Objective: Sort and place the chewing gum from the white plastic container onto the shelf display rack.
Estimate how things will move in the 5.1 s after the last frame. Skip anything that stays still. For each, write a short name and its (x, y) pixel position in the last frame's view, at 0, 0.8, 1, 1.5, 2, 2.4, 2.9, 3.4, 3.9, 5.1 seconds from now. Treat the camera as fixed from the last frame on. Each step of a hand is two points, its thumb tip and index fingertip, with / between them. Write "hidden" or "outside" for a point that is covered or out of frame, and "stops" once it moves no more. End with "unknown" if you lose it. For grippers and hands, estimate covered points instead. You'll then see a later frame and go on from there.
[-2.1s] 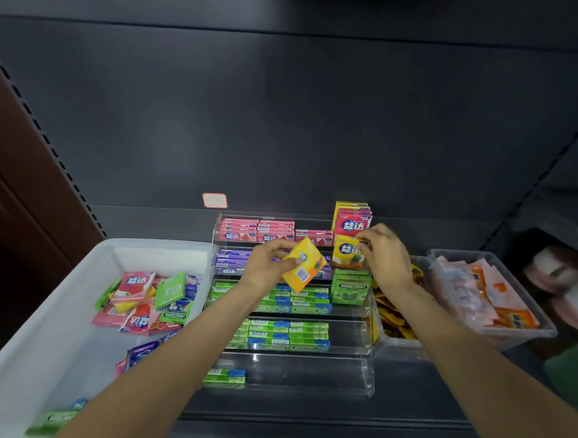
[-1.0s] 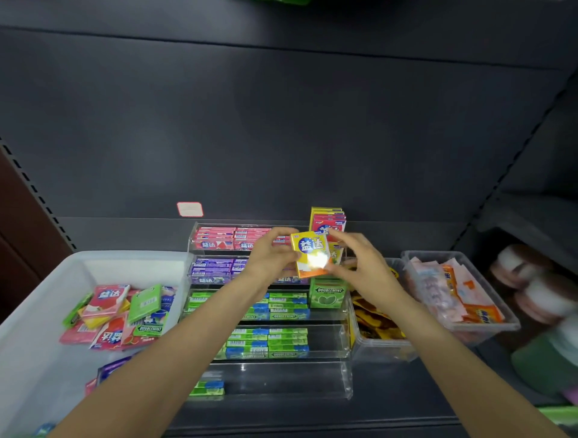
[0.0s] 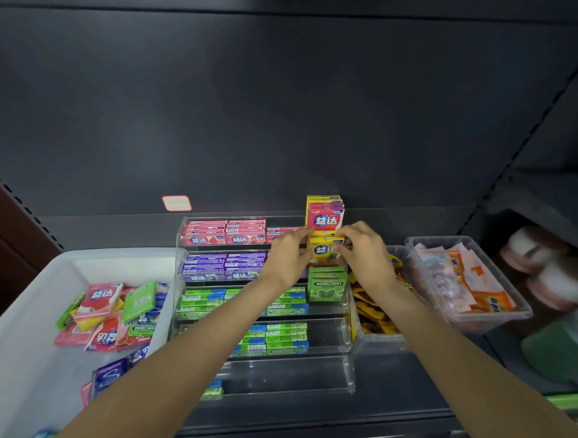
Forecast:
pink Extra gum pack: (98, 301) (98, 301) (98, 301) (98, 301) (79, 308) (39, 279) (137, 268) (308, 233) (323, 250) (326, 254)
yellow Extra gum pack: (88, 322) (88, 322) (88, 322) (88, 322) (88, 322) (94, 302) (176, 294) (277, 245) (276, 242) (309, 239)
left hand: (309, 248)/(313, 224) (226, 266)/(228, 250) (117, 295)/(123, 281) outside/(0, 297) outside/(12, 298) (31, 284)/(50, 283) (142, 274)/(152, 262) (261, 237)/(262, 233) (260, 235)/(260, 230) (297, 239)/(296, 221)
right hand: (335, 244)/(336, 231) (259, 260)/(254, 247) (176, 283)/(169, 275) (63, 320)/(82, 289) (58, 333)/(85, 296) (45, 307)/(63, 264) (169, 266)/(183, 247) (335, 228)/(339, 222) (340, 241)/(339, 232) (328, 257)/(315, 225)

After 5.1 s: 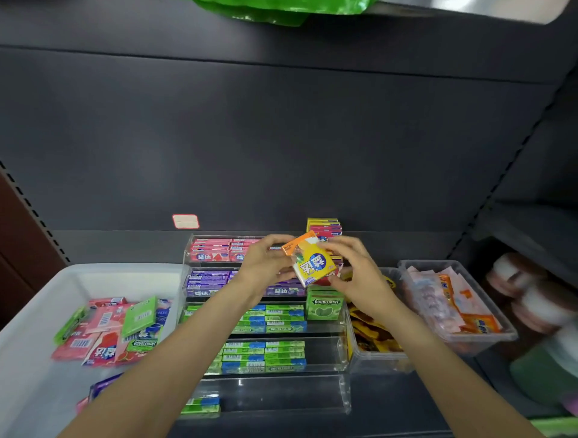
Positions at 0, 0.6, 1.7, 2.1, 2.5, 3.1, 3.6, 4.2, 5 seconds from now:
yellow Extra gum pack: (310, 258) (337, 266) (324, 276) stops
pink Extra gum pack: (108, 318) (108, 318) (108, 318) (108, 318) (108, 318) (93, 327) (44, 319) (7, 328) (92, 304)
pink Extra gum pack: (103, 350) (103, 350) (103, 350) (103, 350) (103, 350) (103, 350) (103, 350) (99, 355) (161, 319)
left hand: (299, 258)/(298, 241) (292, 272)/(309, 252) (298, 279)/(313, 257) (212, 282)/(221, 270) (9, 333)/(20, 306) (0, 333)/(18, 305) (29, 317)/(44, 295) outside/(2, 317) (86, 288)/(97, 279)
right hand: (327, 275)/(316, 246) (348, 261)/(345, 251) (336, 271)/(335, 264) (237, 283)/(235, 270) (99, 328)/(106, 311) (80, 343)/(96, 317) (48, 308)/(55, 300) (81, 375)/(99, 329) (162, 304)/(167, 287)

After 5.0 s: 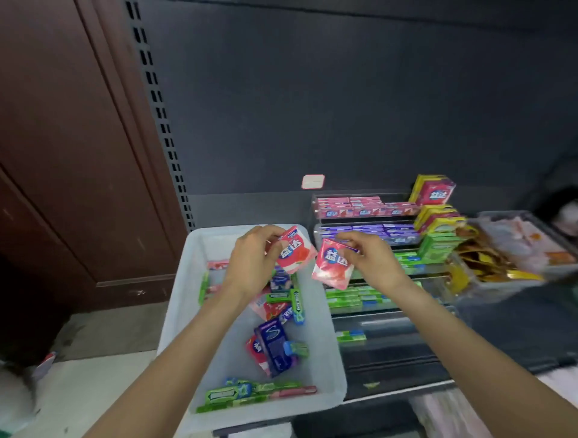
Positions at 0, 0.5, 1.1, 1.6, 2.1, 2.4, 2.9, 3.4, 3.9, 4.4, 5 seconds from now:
pink Extra gum pack: (294, 250) (423, 258) (428, 259) (426, 263) (454, 271) (444, 274) (440, 281) (441, 281) (446, 278) stops
pink Extra gum pack: (333, 264) (461, 271) (453, 274) (450, 277) (467, 284) hidden hidden hidden hidden hidden hidden
left hand: (282, 238)/(283, 231) (425, 247)/(419, 237) (434, 246)/(425, 237) (433, 250)/(426, 241) (470, 261)/(465, 251) (451, 266)/(450, 261) (443, 269)/(442, 265) (446, 271)/(441, 261) (296, 271)/(296, 262) (178, 302)/(173, 284) (175, 295)/(176, 279)
right hand: (339, 250)/(333, 237) (472, 266)/(462, 256) (461, 264)/(448, 259) (456, 265)/(442, 251) (472, 264)/(461, 250) (466, 267)/(457, 257) (466, 267)/(453, 255) (460, 270)/(448, 251) (336, 270)/(324, 260) (220, 306)/(222, 277) (228, 298)/(229, 292)

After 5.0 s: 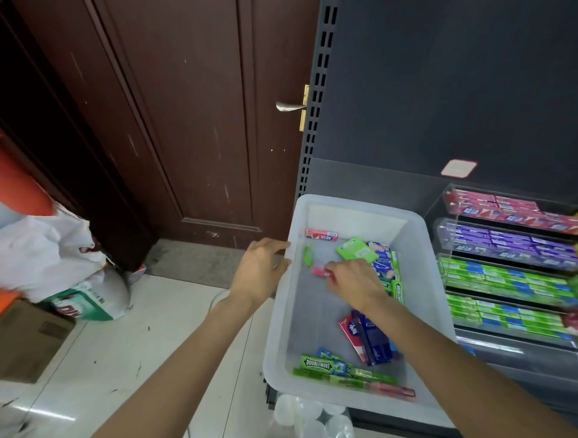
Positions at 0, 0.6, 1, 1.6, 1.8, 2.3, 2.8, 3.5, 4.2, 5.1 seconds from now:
pink Extra gum pack: (320, 271) (405, 264) (410, 266) (418, 278) (416, 279) (445, 273) outside outside outside hidden
pink Extra gum pack: hidden (372, 287) (373, 291) (374, 284) (364, 294) (388, 281) (577, 302) outside outside outside
left hand: (287, 258)/(288, 241) (356, 279)/(349, 274) (358, 292)/(348, 284) (360, 280)/(361, 274) (354, 296)/(358, 291) (374, 277)/(381, 272) (555, 293)/(561, 277) outside outside outside
right hand: (330, 272)/(328, 266) (422, 254)/(417, 247) (428, 258)/(426, 251) (439, 270)/(436, 264) (439, 272)/(435, 266) (473, 271)/(467, 265) outside outside outside outside

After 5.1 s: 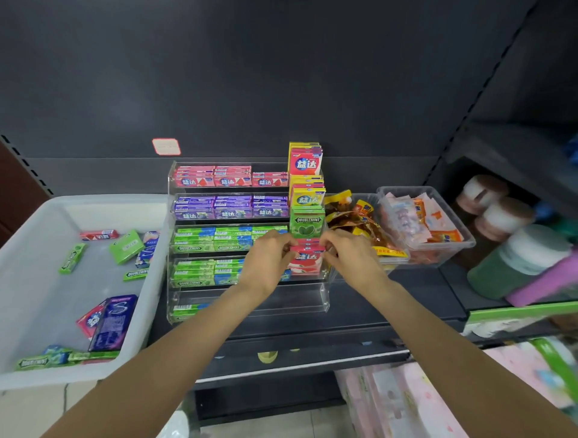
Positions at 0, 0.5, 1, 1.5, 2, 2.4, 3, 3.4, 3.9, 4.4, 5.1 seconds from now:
green Doublemint gum stick pack: (72, 258) (72, 258) (72, 258) (72, 258) (72, 258) (72, 258) (102, 269) (102, 255) (138, 229) (211, 256) (200, 276)
green Doublemint gum stick pack: (135, 275) (135, 275) (135, 275) (135, 275) (135, 275) (135, 275) (127, 277) (109, 252) (149, 246) (235, 277) (233, 296)
left hand: (295, 250)/(296, 242) (296, 251)/(297, 244) (294, 251)/(294, 238) (296, 251)/(297, 238) (114, 252)/(122, 249) (70, 267)/(64, 243) (80, 283)/(86, 265) (72, 267)/(81, 255) (120, 244)/(121, 233) (194, 265)/(196, 255) (184, 286)/(183, 277)
right hand: (322, 252)/(321, 245) (332, 251)/(329, 243) (329, 257)/(321, 244) (308, 256)/(306, 240) (161, 249)/(155, 238) (103, 272)/(115, 250) (136, 273)/(126, 264) (96, 255)/(104, 244) (139, 236)/(154, 227) (235, 268)/(236, 264) (238, 292)/(225, 276)

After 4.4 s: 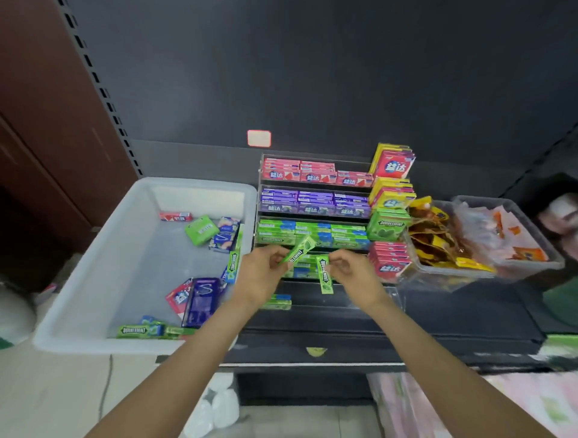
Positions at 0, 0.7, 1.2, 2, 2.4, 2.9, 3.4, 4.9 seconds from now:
green Doublemint gum stick pack: (299, 251) (288, 269) (279, 271) (322, 292) (315, 298) (304, 301) hidden hidden
green Doublemint gum stick pack: (324, 275) (319, 293) (293, 308) (312, 310) (312, 310) (312, 310) hidden hidden
green Doublemint gum stick pack: (140, 331) (140, 331) (140, 331) (140, 331) (140, 331) (140, 331) (140, 331) (148, 304)
left hand: (290, 259)/(289, 250) (282, 279)/(277, 269) (270, 281)/(267, 270) (288, 307)/(292, 289) (282, 319)/(292, 289) (283, 316)/(290, 289) (269, 285)/(273, 269) (78, 300)/(79, 270)
right hand: (325, 266)/(324, 262) (323, 290)/(310, 272) (302, 305)/(296, 301) (335, 291)/(330, 285) (326, 297)/(320, 292) (322, 295)/(310, 293) (295, 278)/(285, 271) (145, 315)/(154, 291)

